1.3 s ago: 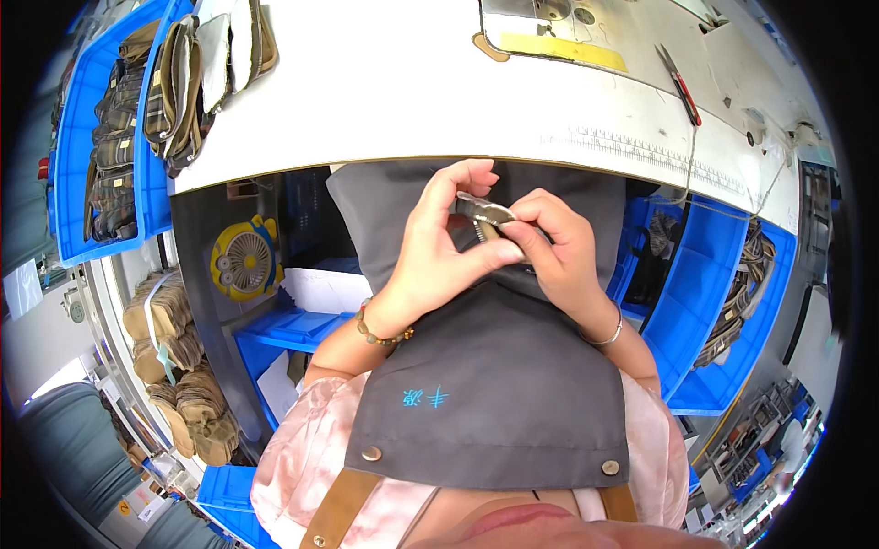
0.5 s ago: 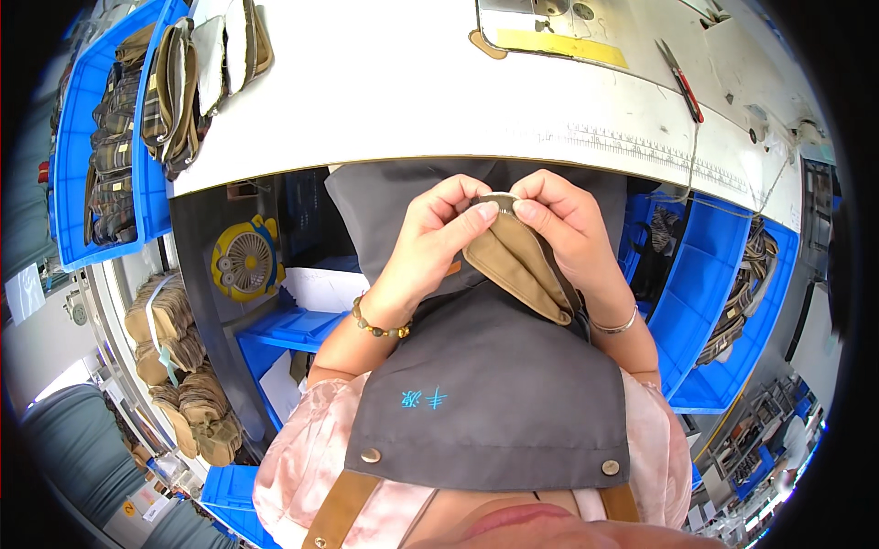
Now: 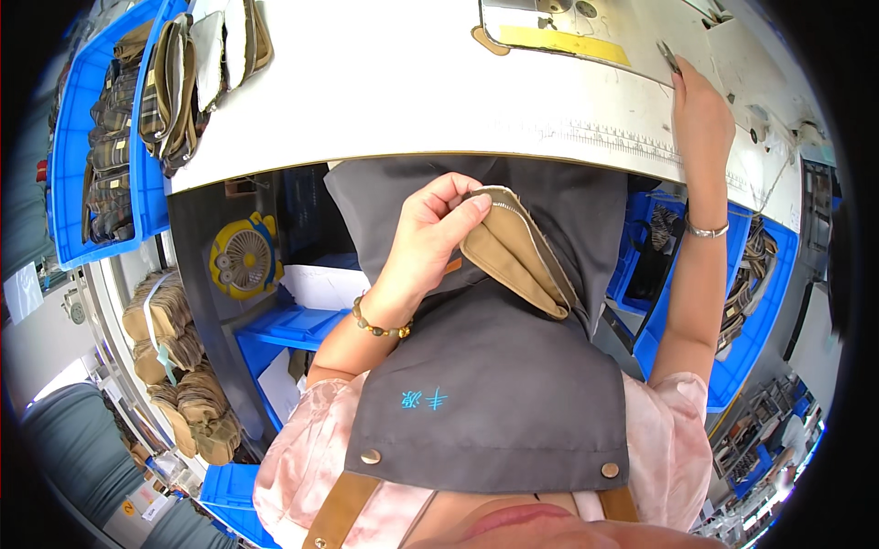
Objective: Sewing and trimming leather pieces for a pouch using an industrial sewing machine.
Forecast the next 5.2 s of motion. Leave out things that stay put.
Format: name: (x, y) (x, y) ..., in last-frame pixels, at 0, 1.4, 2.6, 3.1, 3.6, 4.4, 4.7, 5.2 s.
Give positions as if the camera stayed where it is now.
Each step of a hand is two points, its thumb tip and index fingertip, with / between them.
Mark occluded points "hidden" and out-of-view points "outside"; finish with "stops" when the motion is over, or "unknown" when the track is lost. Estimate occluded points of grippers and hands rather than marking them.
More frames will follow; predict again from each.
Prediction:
red-handled thread snips: (677, 74) (526, 205) (530, 210) hidden hidden (521, 249) (522, 263) (548, 213)
left hand: (481, 197)/(488, 198) (485, 202)/(489, 203) (479, 204)/(485, 200) (480, 204)/(486, 200) (481, 203)/(489, 201) (494, 218)/(499, 209) (487, 209)/(497, 204) (478, 205)/(485, 200)
right hand: (676, 74)/(679, 62) (523, 213)/(520, 189) (526, 217)/(525, 196) unknown

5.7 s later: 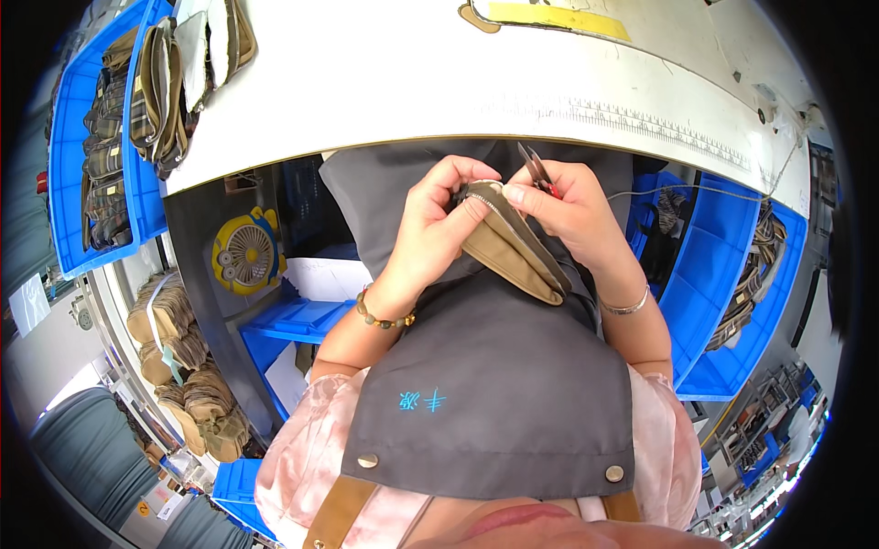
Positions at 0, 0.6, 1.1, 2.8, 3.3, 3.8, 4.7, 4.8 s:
plaid zipper pouch with tan lining: (514, 243) (512, 240) (514, 255) (518, 251) (524, 257) (508, 234) (506, 235) (492, 229)
red-handled thread snips: (538, 176) (533, 172) (528, 186) (556, 203) (543, 189) (553, 203) (559, 214) (568, 216)
left hand: (488, 193)/(491, 178) (483, 193)/(486, 185) (489, 219)/(478, 214) (492, 223)/(497, 216) (502, 241)/(508, 233) (480, 197)/(480, 190) (464, 193)/(459, 162) (444, 183)/(439, 154)
right hand: (509, 191)/(511, 206) (509, 188)/(509, 206) (503, 201)/(509, 215) (531, 203)/(534, 196) (516, 195)/(519, 203) (521, 218)/(524, 213) (530, 236)/(529, 227) (540, 240)/(538, 231)

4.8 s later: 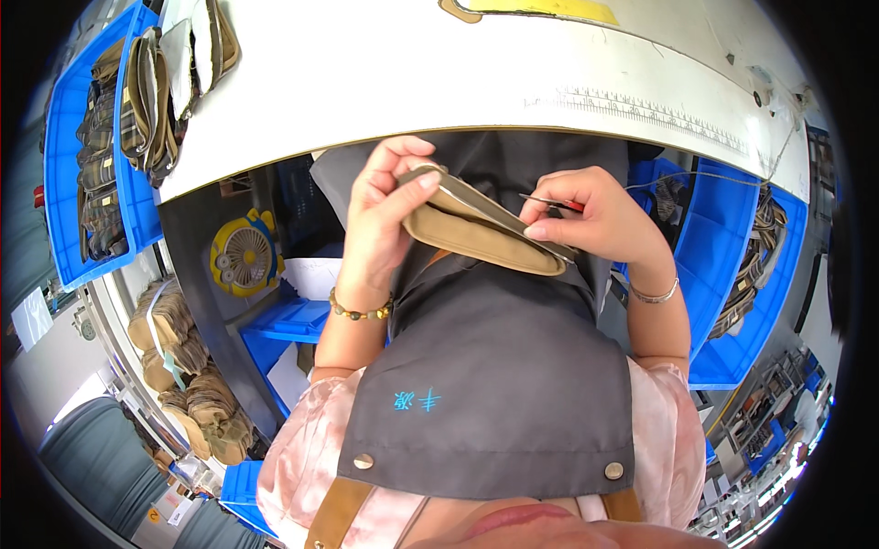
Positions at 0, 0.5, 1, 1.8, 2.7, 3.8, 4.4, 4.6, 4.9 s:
plaid zipper pouch with tan lining: (483, 222) (473, 207) (473, 207) (474, 200) (486, 230) (465, 151) outside stops
red-handled thread snips: (559, 206) (587, 184) (585, 183) (590, 169) (664, 126) (687, 66) hidden hidden hidden
left hand: (432, 177)/(427, 148) (392, 171)/(388, 145) (392, 172)/(386, 146) (390, 168)/(386, 147) (433, 178)/(424, 144) (451, 124)/(452, 65) (457, 4)/outside outside (454, 6)/outside
right hand: (533, 232)/(531, 223) (555, 196)/(543, 208) (555, 196)/(545, 210) (562, 183)/(544, 195) (639, 118)/(630, 93) (515, 148)/(515, 164) (539, 21)/(518, 10) (551, 8)/outside (544, 23)/(532, 13)

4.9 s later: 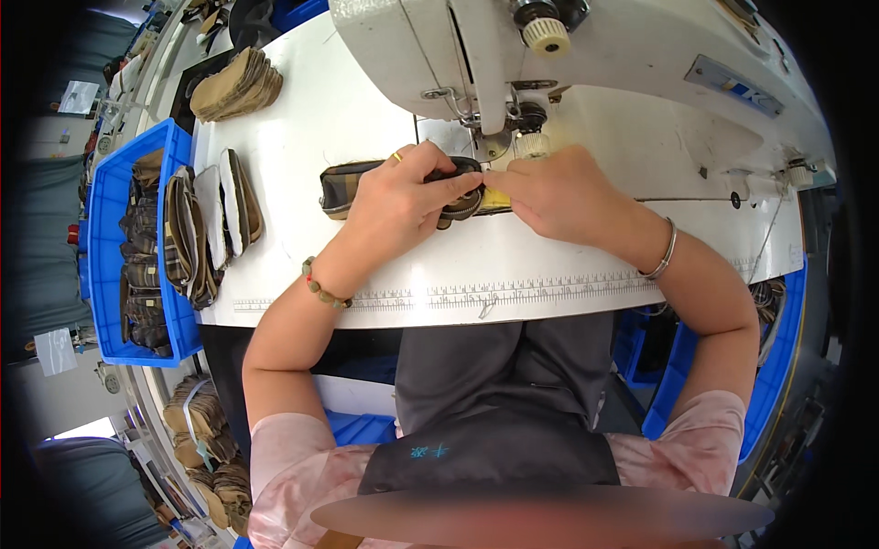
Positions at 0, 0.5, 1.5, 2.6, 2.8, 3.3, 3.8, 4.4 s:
plaid zipper pouch with tan lining: (401, 189) (398, 189) (403, 164) stops
left hand: (435, 191)/(472, 177) (433, 193)/(466, 181) (440, 160)/(466, 144) (448, 175)/(473, 167) (451, 169)/(468, 163) (457, 177)/(472, 169) (450, 167)/(467, 158) (450, 167)/(473, 158)
right hand: (516, 195)/(505, 187) (519, 187)/(511, 183) (510, 173)/(509, 168) (520, 181)/(514, 178) (517, 187)/(490, 177) (518, 192)/(493, 181) (516, 187)/(490, 172) (518, 189)/(492, 174)

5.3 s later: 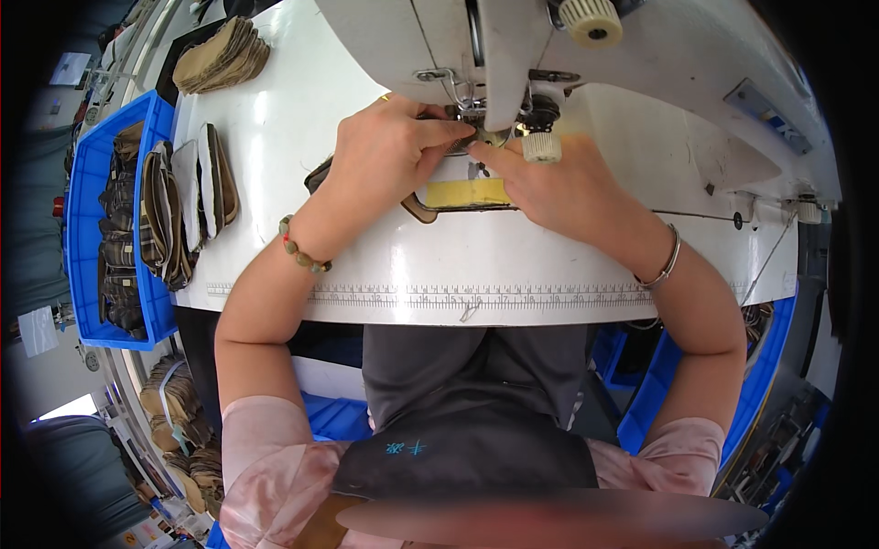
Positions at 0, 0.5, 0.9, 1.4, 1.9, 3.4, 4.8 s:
plaid zipper pouch with tan lining: (391, 154) (411, 151) (404, 171) (405, 185) (412, 198) (418, 205) (442, 206)
left hand: (439, 141)/(463, 130) (436, 150)/(463, 137) (437, 138)/(456, 126) (443, 144)/(464, 134) (449, 141)/(463, 130) (446, 148)/(462, 138) (433, 160)/(456, 152)
right hand: (503, 172)/(485, 162) (502, 168)/(499, 164) (509, 171)/(495, 164) (509, 168)/(498, 160) (506, 169)/(504, 164) (507, 169)/(504, 164) (513, 182)/(493, 171)

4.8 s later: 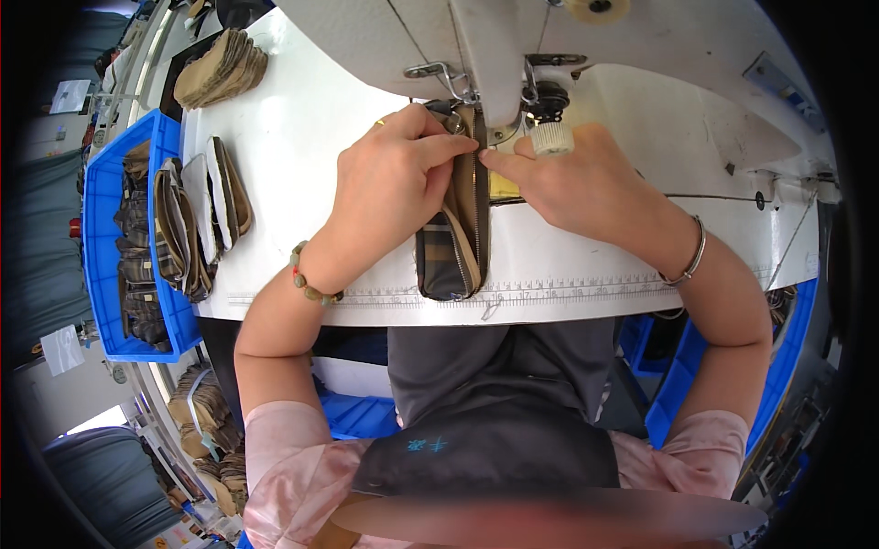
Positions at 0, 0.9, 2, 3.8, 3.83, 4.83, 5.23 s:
plaid zipper pouch with tan lining: (456, 203) (442, 189) (475, 378) hidden hidden hidden hidden
plaid zipper pouch with tan lining: (228, 191) (228, 191) (228, 191) (228, 191) (228, 191) (242, 214) (380, 344)
left hand: (443, 157)/(466, 146) (408, 150)/(427, 143) (446, 363)/(446, 341) (385, 330)/(392, 310) (373, 329)/(379, 309) (193, 265)/(203, 254) (304, 310)/(308, 303)
right hand: (528, 174)/(506, 163) (532, 175)/(522, 165) (474, 361)/(465, 358) outside outside outside (478, 351)/(470, 315)

